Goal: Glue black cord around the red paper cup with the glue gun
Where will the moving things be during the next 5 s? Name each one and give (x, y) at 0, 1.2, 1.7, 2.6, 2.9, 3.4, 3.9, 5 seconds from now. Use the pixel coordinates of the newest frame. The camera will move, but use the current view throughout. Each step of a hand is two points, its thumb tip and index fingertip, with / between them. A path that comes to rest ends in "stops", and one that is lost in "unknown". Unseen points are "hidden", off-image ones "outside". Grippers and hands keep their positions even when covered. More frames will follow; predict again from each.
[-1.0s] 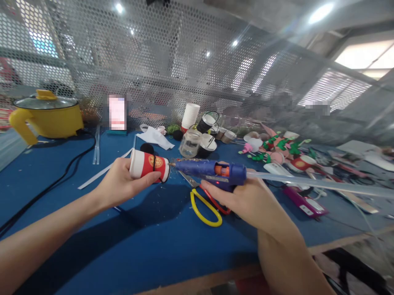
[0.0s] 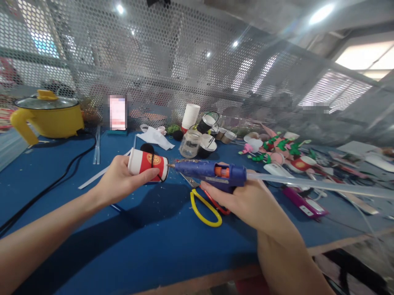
red and white paper cup: (148, 165) (148, 164) (147, 164) (146, 162) (146, 161) (147, 163) (148, 164) (152, 176)
blue hot glue gun: (212, 171) (210, 175) (209, 176) (208, 152) (206, 131) (197, 132) (190, 129) (201, 134)
black cord: (153, 160) (152, 159) (152, 159) (151, 156) (150, 156) (151, 158) (151, 160) (171, 172)
left hand: (160, 171)/(153, 176) (159, 170)/(155, 172) (159, 170)/(155, 171) (158, 168)/(152, 173) (157, 166)/(154, 168) (158, 167)/(155, 172) (159, 169)/(155, 173) (163, 172)/(161, 177)
right hand: (208, 180)/(208, 192) (204, 185)/(207, 190) (204, 187)/(209, 192) (203, 165)/(208, 168) (203, 134)/(203, 143) (194, 129)/(193, 136) (191, 128)/(195, 138) (169, 150)/(169, 148)

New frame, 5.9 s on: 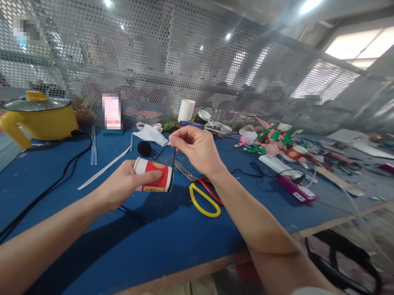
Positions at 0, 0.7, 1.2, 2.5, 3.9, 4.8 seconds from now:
red and white paper cup: (153, 175) (153, 173) (152, 171) (147, 170) (145, 169) (155, 169)
black cord: (173, 165) (172, 166) (171, 168) (164, 166) (162, 163) (174, 171)
left hand: (164, 175)/(161, 178) (165, 173)/(163, 175) (163, 170)/(163, 170) (155, 158)/(159, 160) (152, 156)/(156, 159) (165, 177)/(165, 175)
right hand: (168, 138)/(171, 140) (166, 144)/(168, 145) (163, 149)/(165, 150) (160, 160)/(158, 157) (161, 173)/(167, 170) (173, 160)/(176, 170)

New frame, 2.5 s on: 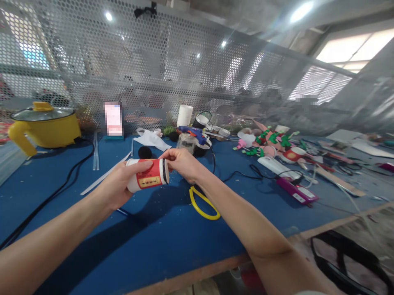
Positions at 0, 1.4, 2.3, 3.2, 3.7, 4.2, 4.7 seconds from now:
red and white paper cup: (148, 174) (146, 173) (155, 173) (155, 184) (150, 177) (148, 172) (137, 175)
blue hot glue gun: (194, 134) (194, 134) (194, 134) (194, 134) (194, 134) (194, 137) (195, 118)
black cord: (164, 170) (163, 167) (173, 174) (168, 184) (164, 178) (162, 173) (150, 176)
left hand: (155, 162)/(159, 164) (153, 161)/(156, 163) (165, 181)/(165, 179) (164, 178)/(160, 182) (160, 170)/(157, 174) (159, 164)/(157, 168) (147, 171)/(144, 175)
right hand: (161, 164)/(159, 162) (161, 176)/(167, 174) (172, 164)/(176, 174) (178, 163)/(157, 165) (206, 126)/(209, 133) (193, 135)/(193, 137) (197, 127)/(198, 130)

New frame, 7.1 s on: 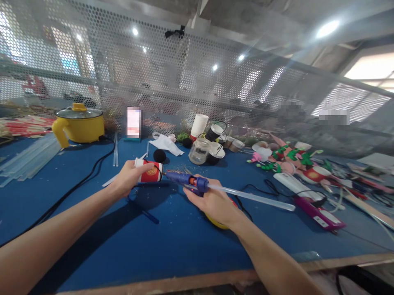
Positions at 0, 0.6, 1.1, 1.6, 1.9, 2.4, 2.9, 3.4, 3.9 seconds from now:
blue hot glue gun: (188, 180) (187, 182) (189, 179) (191, 177) (192, 177) (194, 175) (195, 176) (194, 178) (196, 174)
left hand: (156, 164)/(154, 169) (156, 165)/(153, 169) (158, 166)/(155, 170) (159, 169)/(154, 176) (159, 169)/(155, 175) (159, 172)/(155, 178) (159, 172)/(156, 177) (159, 170)/(155, 176) (161, 175)/(159, 179)
right hand: (185, 187)/(192, 191) (186, 189)/(192, 194) (188, 186)/(193, 190) (190, 185)/(199, 192) (191, 185)/(200, 192) (193, 183)/(200, 191) (192, 184)/(199, 191) (192, 187)/(202, 195) (194, 183)/(201, 191)

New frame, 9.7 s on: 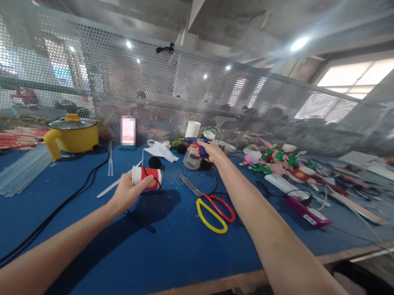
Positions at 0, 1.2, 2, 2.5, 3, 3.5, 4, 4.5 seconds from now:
red and white paper cup: (147, 178) (150, 180) (154, 187) (155, 185) (154, 184) (151, 182) (153, 185) (153, 185)
black cord: (156, 179) (161, 182) (170, 180) (171, 181) (172, 182) (167, 179) (170, 185) (170, 186)
left hand: (155, 178)/(150, 183) (161, 185)/(156, 190) (162, 182)/(160, 185) (164, 186)/(161, 188) (163, 185)/(156, 193) (158, 174)/(156, 178) (162, 179)/(160, 183) (162, 182)/(158, 186)
right hand: (195, 143)/(195, 144) (159, 175)/(162, 179) (170, 163)/(169, 158) (169, 166)/(167, 161) (168, 168)/(166, 164) (172, 166)/(172, 170) (172, 185)/(171, 189) (173, 186)/(171, 191)

